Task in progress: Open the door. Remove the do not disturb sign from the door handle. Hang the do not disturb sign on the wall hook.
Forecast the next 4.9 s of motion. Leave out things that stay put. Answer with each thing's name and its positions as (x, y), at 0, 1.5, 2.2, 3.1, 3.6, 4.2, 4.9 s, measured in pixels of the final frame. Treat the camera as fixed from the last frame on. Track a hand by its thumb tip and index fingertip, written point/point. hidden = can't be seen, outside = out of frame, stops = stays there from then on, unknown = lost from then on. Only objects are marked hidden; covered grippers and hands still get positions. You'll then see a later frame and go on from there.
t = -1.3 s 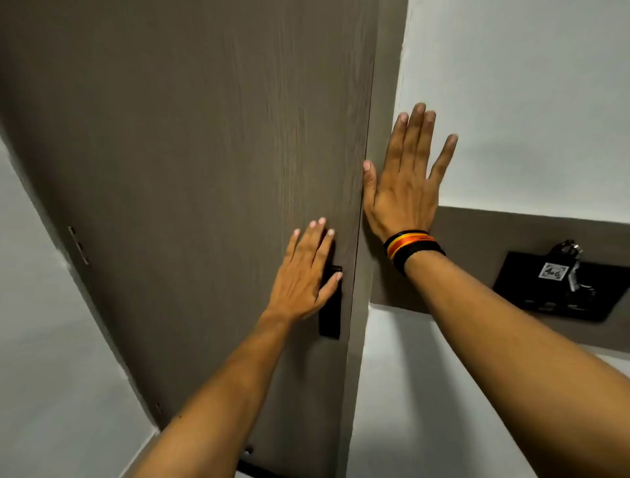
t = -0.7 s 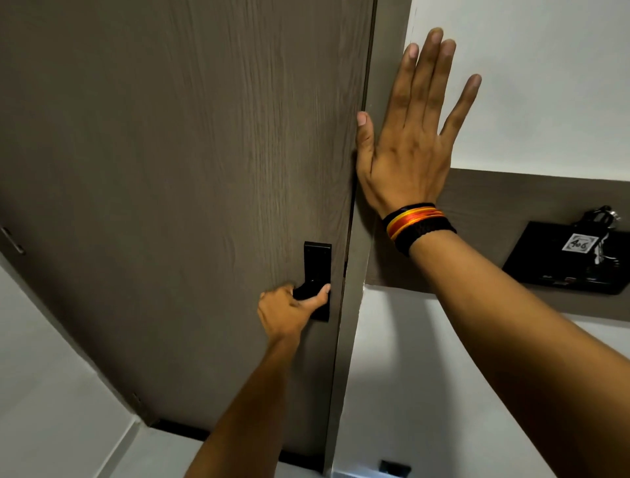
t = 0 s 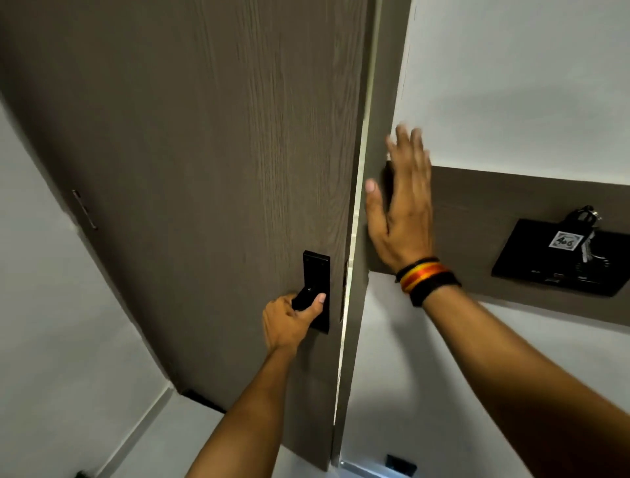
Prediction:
brown wooden door with black lever handle: (207, 197) (90, 276) (128, 264) (188, 184) (213, 176) (219, 174) (197, 170)
white do not disturb sign: hidden (196, 403) (268, 316) (454, 179) (463, 179) (466, 182) (449, 191)
left hand: (326, 295)/(300, 321) (123, 450)/(127, 449) (157, 435)/(142, 437) (318, 310)/(274, 323) (335, 279)/(303, 299) (342, 272)/(310, 291) (371, 219)/(354, 239)
right hand: (376, 178)/(398, 138) (214, 412)/(201, 385) (252, 304)/(278, 316) (461, 139)/(469, 153) (462, 142)/(471, 156) (457, 140)/(467, 153) (441, 153)/(452, 165)

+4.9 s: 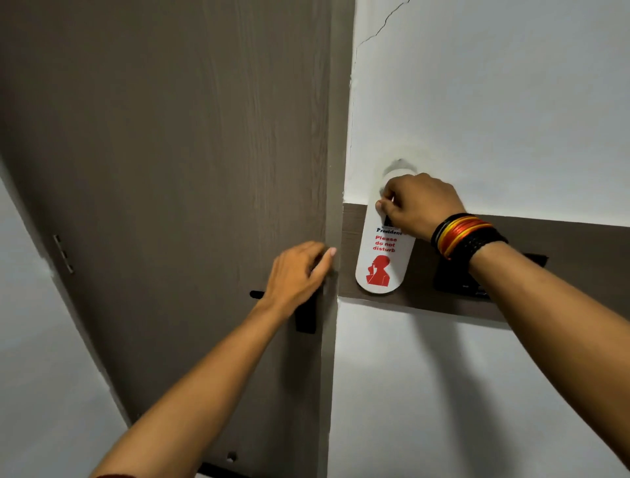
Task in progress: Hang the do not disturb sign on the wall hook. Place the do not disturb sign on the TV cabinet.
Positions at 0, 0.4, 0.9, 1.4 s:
white do not disturb sign: (390, 225) (396, 240) (629, 357) outside
left hand: (333, 249)/(321, 267) (367, 251)/(377, 254) (592, 365)/(596, 373) outside
right hand: (380, 197)/(390, 206) (443, 226)/(445, 222) outside outside

